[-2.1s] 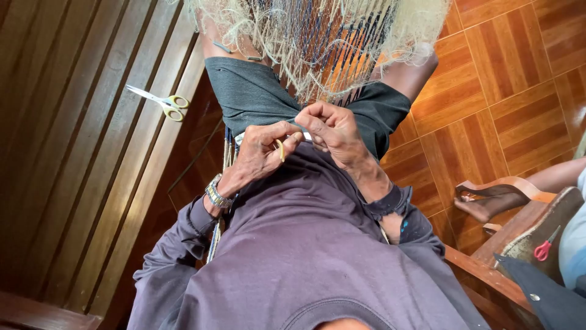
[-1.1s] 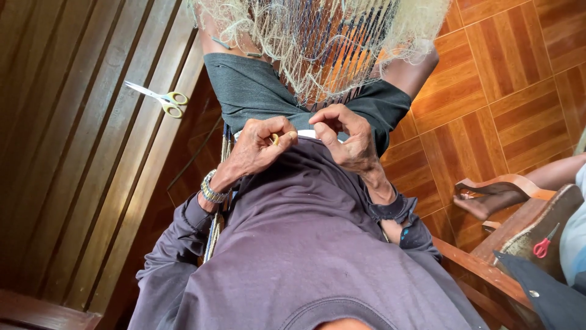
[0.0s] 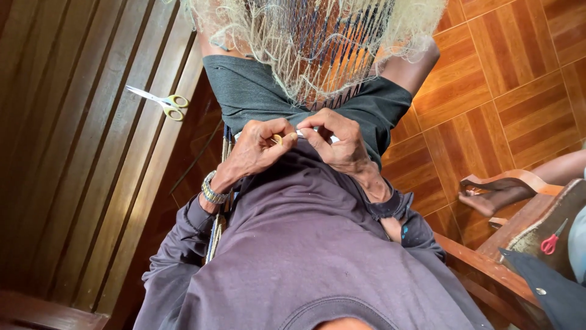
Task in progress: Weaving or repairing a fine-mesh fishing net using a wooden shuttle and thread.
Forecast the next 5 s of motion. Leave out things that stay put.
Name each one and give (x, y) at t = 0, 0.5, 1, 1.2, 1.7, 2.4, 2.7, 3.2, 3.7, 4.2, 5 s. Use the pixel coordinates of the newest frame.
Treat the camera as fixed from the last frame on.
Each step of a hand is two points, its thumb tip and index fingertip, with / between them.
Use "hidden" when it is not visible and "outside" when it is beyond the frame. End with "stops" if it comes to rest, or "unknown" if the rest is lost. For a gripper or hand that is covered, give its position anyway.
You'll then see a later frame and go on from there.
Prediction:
yellow wooden netting shuttle: (277, 139) (282, 147) (275, 132) (279, 137) (276, 140) (276, 134) (279, 139) (276, 140) (275, 145) (283, 149) (277, 146)

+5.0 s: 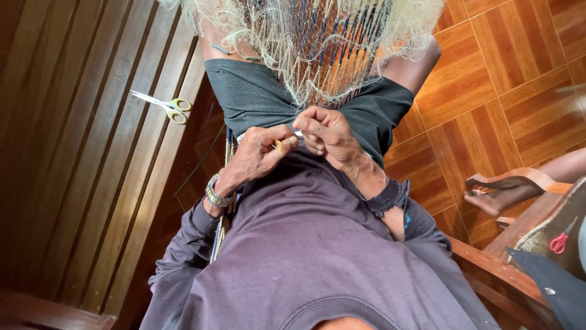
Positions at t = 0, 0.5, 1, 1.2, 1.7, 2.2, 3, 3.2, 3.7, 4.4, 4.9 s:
left hand: (292, 139)/(289, 149) (291, 140)/(287, 154) (292, 142)/(287, 155) (290, 142)/(288, 155) (292, 139)/(288, 154) (292, 145)/(288, 159) (292, 144)/(291, 157) (292, 144)/(289, 156) (292, 142)/(291, 157) (292, 146)/(287, 160) (291, 142)/(290, 153)
right hand: (299, 121)/(299, 125) (298, 133)/(288, 122) (298, 134)/(298, 131) (305, 129)/(299, 130) (304, 132)/(298, 126) (295, 134)/(289, 124) (302, 128)/(297, 130) (298, 127)/(298, 128) (304, 135)/(293, 127) (296, 141)/(295, 134) (298, 135)/(299, 133)

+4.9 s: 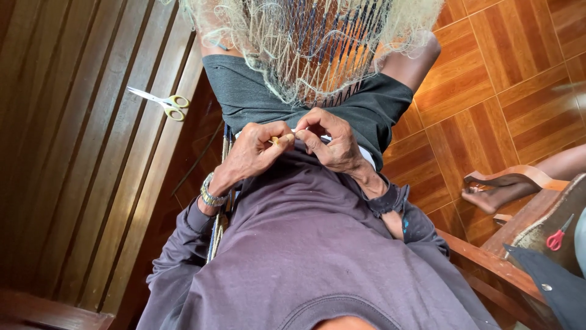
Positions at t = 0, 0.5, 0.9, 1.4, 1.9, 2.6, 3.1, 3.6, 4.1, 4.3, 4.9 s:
yellow wooden netting shuttle: (275, 140) (275, 156) (274, 166) (285, 187) (295, 173) (301, 111) (304, 111) (311, 101) (376, 125) (399, 122) (439, 122)
pale fine-mesh fishing net: (313, 42) (313, 40) (316, 38) (315, 38) (313, 25) (313, 17) (314, 18) (315, 16) (323, 23) (326, 23) (333, 10)
left hand: (290, 138)/(289, 149) (280, 141)/(289, 116) (274, 153)/(286, 135) (277, 179)/(279, 179) (282, 164)/(287, 163) (297, 110)/(302, 115) (296, 107)/(305, 107) (301, 106)/(318, 92) (279, 130)/(272, 122) (276, 123)/(276, 128) (278, 117)/(273, 113)
right hand: (296, 131)/(298, 129) (299, 121)/(296, 121) (295, 111)/(293, 113) (307, 93)/(305, 95) (311, 91)/(310, 93) (331, 114)/(313, 98) (329, 115)/(317, 88) (329, 123)/(327, 91) (381, 133)/(358, 129) (395, 142)/(372, 146) (435, 128)/(414, 146)

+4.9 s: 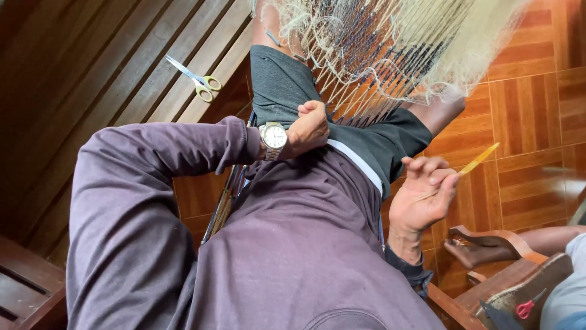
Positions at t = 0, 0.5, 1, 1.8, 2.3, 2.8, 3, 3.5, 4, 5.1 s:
yellow wooden netting shuttle: (462, 171) (448, 154) (417, 151) (433, 170) (481, 200) (494, 139) (494, 123) (425, 120) (408, 131) (390, 149)
pale fine-mesh fishing net: (394, 46) (390, 56) (380, 65) (368, 80) (357, 97) (361, 67) (370, 62) (354, 60) (338, 64) (348, 72)
left hand: (306, 126)/(302, 121) (316, 129)/(324, 121) (322, 77)/(340, 81) (311, 123)/(316, 129) (298, 135)/(310, 137) (297, 108)/(318, 116) (303, 100)/(323, 108) (265, 75)/(288, 82) (253, 71)/(278, 79) (270, 87)/(268, 94)
right hand: (457, 176)/(433, 187) (446, 163)/(426, 178) (413, 164)/(390, 179) (421, 179)/(397, 179) (468, 208)/(442, 209) (480, 151)/(484, 131) (479, 132)/(479, 118) (418, 134)/(423, 120) (408, 143)/(395, 138) (394, 155)/(389, 165)

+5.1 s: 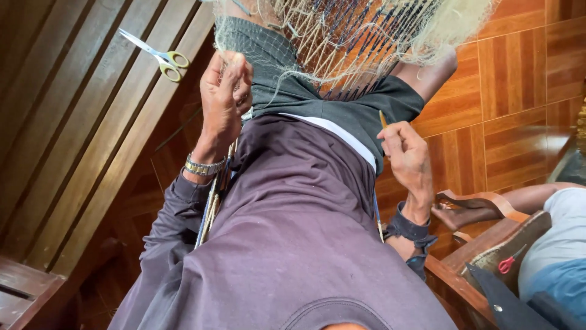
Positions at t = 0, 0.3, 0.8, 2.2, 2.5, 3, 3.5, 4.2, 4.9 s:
yellow wooden netting shuttle: (384, 123) (376, 126) (366, 131) (369, 126) (372, 122) (369, 125) (440, 128) (500, 147) (474, 127)
pale fine-mesh fishing net: (334, 37) (333, 41) (310, 35) (308, 30) (311, 29) (314, 24) outside (351, 33) (358, 38)
left hand: (244, 61)/(241, 70) (247, 58)/(267, 61) (215, 41)/(240, 58) (209, 33)/(233, 46) (211, 37)/(235, 52) (208, 39)/(237, 49) (234, 49)/(257, 61) (257, 69)/(255, 73) (263, 77)/(276, 90)
right hand: (389, 129)/(383, 140) (378, 141)/(367, 132) (380, 144)/(368, 142) (379, 137)/(363, 136) (382, 134)/(371, 131) (370, 127)/(371, 139) (444, 125)/(433, 129) (521, 146)/(503, 141) (482, 124)/(467, 123)

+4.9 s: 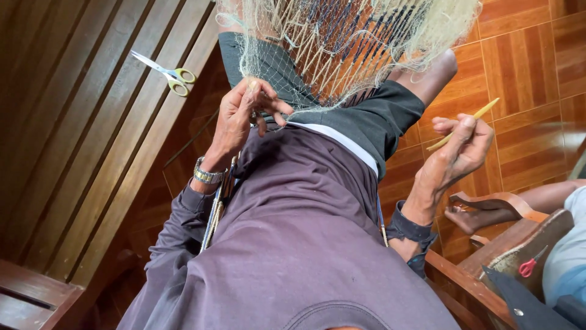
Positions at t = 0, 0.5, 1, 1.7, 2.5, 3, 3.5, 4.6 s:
yellow wooden netting shuttle: (465, 124) (392, 134) (322, 120) (320, 118) (301, 115) (299, 123) (334, 113) (463, 148)
pale fine-mesh fishing net: (343, 46) (342, 45) (338, 44) (336, 44) (335, 36) (336, 33) (342, 29) (343, 32)
left hand: (257, 86)/(271, 98) (260, 86)/(276, 96) (259, 92)/(266, 108) (272, 99)/(277, 114) (281, 106)/(285, 115) (290, 112)/(293, 121) (297, 112)/(301, 121) (286, 96)/(287, 114)
right hand: (472, 120)/(459, 120) (393, 134)/(389, 118) (337, 127)/(326, 116) (326, 124)/(318, 112) (323, 115)/(314, 109) (293, 130)/(303, 102) (328, 116)/(331, 113) (475, 149)/(453, 146)

